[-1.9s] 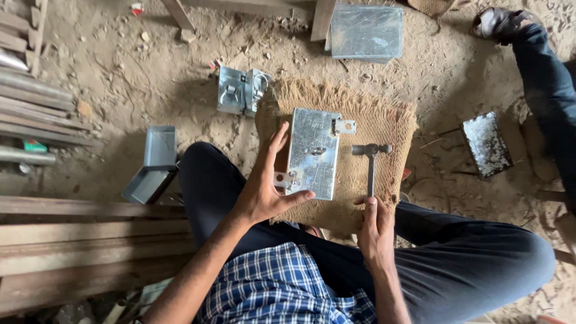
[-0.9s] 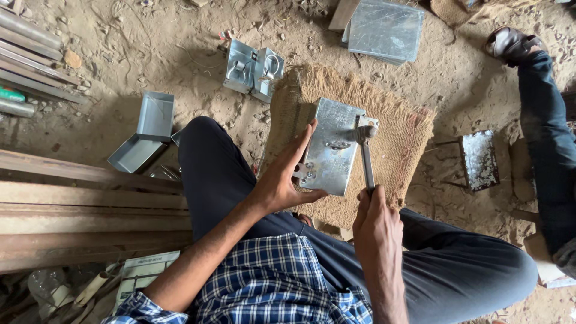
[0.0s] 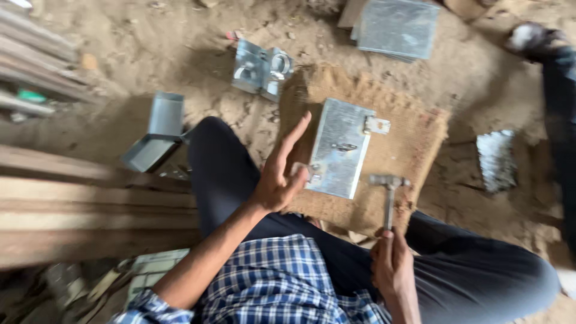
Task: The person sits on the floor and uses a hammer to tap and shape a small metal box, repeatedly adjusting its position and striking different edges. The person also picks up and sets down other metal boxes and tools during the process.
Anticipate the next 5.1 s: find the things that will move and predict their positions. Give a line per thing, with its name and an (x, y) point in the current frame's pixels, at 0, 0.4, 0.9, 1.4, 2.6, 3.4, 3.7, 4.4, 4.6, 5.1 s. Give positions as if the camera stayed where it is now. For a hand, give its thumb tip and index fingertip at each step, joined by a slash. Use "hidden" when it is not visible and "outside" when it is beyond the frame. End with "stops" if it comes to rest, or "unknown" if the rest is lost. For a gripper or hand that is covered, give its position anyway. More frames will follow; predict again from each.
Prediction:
ball-peen hammer: (389, 209) (388, 211) (391, 212) (394, 211) (394, 211) (395, 213) (393, 212) (394, 211) (393, 211) (412, 218)
frayed burlap cloth: (369, 153) (362, 159) (358, 156) (361, 151) (358, 154) (363, 158) (355, 156) (354, 157) (372, 163) (372, 163)
left hand: (302, 168)/(298, 121) (272, 127)/(283, 139) (278, 143)/(273, 134) (314, 184)/(334, 163) (320, 183)/(325, 158) (318, 197)/(330, 170) (318, 213)/(331, 179) (263, 134)/(241, 102) (306, 156)/(298, 124) (327, 149)/(320, 114)
right hand: (387, 233)/(377, 241) (387, 232)/(376, 244) (390, 231)/(379, 246) (392, 230)/(381, 244) (390, 230)/(382, 242) (392, 232)/(382, 240) (392, 231)/(383, 240) (391, 230)/(379, 238) (388, 231)/(378, 239) (403, 240)/(425, 225)

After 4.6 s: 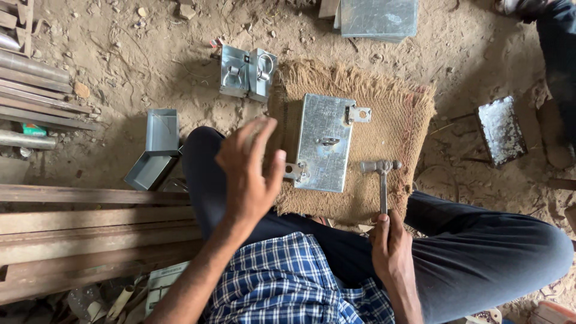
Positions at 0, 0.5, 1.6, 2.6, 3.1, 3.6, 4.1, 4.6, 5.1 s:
ball-peen hammer: (383, 193) (394, 199) (426, 219) (387, 161) (379, 137) (379, 129) (391, 135) (367, 189) (373, 198)
left hand: (283, 152)/(269, 122) (298, 142)/(287, 108) (298, 153)/(289, 119) (289, 151)/(300, 123) (286, 157)/(302, 123) (287, 156)/(301, 124) (286, 153)/(299, 122) (277, 147)/(284, 134) (275, 144)/(283, 132)
right hand: (383, 215)/(375, 224) (393, 222)/(413, 204) (296, 247)/(268, 203) (386, 177)/(394, 141) (385, 150)/(380, 117) (390, 140)/(382, 111) (392, 152)/(393, 113) (373, 212)/(367, 175) (378, 215)/(382, 183)

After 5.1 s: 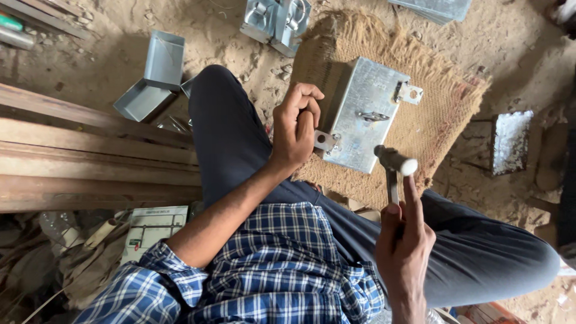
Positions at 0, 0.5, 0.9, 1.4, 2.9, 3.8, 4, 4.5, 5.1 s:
ball-peen hammer: (393, 189) (386, 204) (384, 191) (388, 218) (382, 189) (376, 185) (383, 185) (385, 182) (378, 182)
right hand: (395, 207)/(409, 176) (385, 216)/(391, 204) (357, 199)/(360, 194) (352, 185)/(355, 181) (380, 190)/(391, 174) (373, 184)/(381, 166) (377, 185)/(388, 168) (383, 184)/(392, 168) (374, 181)/(378, 163)

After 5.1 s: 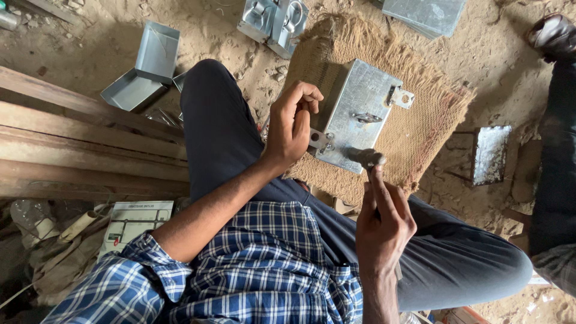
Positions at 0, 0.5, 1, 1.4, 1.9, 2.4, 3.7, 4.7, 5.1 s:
galvanized metal box with tabs and key: (358, 116) (358, 116) (358, 116) (358, 116) (358, 116) (358, 116) (358, 116) (404, 62) (422, 79)
ball-peen hammer: (373, 184) (368, 185) (367, 189) (371, 189) (375, 192) (375, 192) (393, 200) stops
left hand: (301, 109)/(317, 100) (300, 111)/(317, 102) (300, 111)/(316, 100) (299, 110)/(316, 100) (298, 110)/(315, 101) (299, 110)/(316, 101) (327, 88)/(326, 62) (387, 97)/(396, 94) (378, 127)/(394, 125)
right hand: (369, 184)/(374, 167) (366, 190)/(373, 169) (365, 190)/(371, 169) (369, 190)/(375, 170) (371, 193)/(379, 172) (371, 195)/(379, 175) (387, 199)/(399, 178) (390, 202)/(403, 178) (389, 199)/(403, 175)

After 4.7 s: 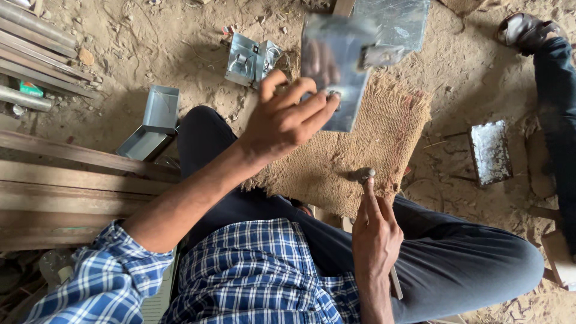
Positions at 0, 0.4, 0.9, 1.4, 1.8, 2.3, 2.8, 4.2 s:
galvanized metal box with tabs and key: (335, 74) (363, 86) (337, 91) (325, 130) (323, 128) (318, 126) (322, 126) (317, 126)
ball-peen hammer: (369, 198) (369, 195) (368, 198) (368, 200) (357, 198) (343, 189) (347, 196) (343, 138)
left hand: (330, 106)/(334, 101) (337, 135)/(349, 129) (343, 86)/(340, 80) (331, 130)/(327, 123) (330, 129)/(328, 122) (328, 130)/(328, 117) (327, 132)/(328, 117) (319, 132)/(322, 121)
right hand: (364, 201)/(370, 177) (363, 199)/(370, 174) (363, 200)/(369, 177) (363, 196)/(369, 177) (352, 199)/(358, 180) (339, 191)/(345, 164) (341, 204)/(348, 178) (346, 149)/(354, 116)

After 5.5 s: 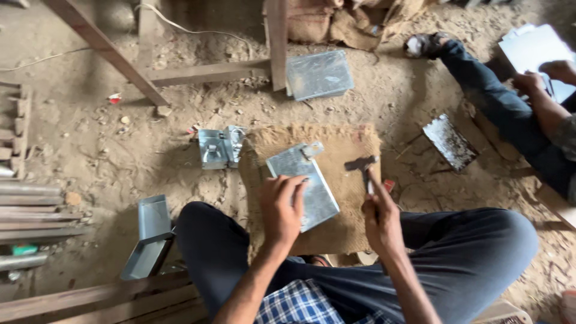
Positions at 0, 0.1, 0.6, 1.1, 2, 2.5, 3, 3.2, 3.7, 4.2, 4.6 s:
galvanized metal box with tabs and key: (303, 186) (297, 185) (284, 202) (283, 203) (257, 197) (247, 201) (205, 190) (195, 194) (162, 174) (207, 156) (218, 139)
ball-peen hammer: (369, 185) (368, 190) (361, 195) (328, 186) (336, 180) (339, 180) (338, 178) (336, 179) (338, 180) (328, 186) (333, 190)
left hand: (305, 184)/(302, 180) (293, 185)/(290, 181) (253, 213)/(251, 206) (251, 216)/(252, 213) (237, 213)/(236, 206) (239, 219)/(237, 212) (210, 212)/(213, 210) (203, 213)/(205, 211) (178, 190)/(177, 187) (207, 163)/(206, 161) (227, 148)/(229, 146)
right hand: (367, 199)/(369, 170) (367, 203)/(372, 176) (363, 206)/(365, 176) (338, 197)/(328, 168) (343, 198)/(341, 164) (345, 197)/(344, 166) (344, 191)/(343, 167) (344, 193)/(342, 168) (344, 194)/(343, 170) (338, 214)/(336, 178) (341, 213)/(340, 175)

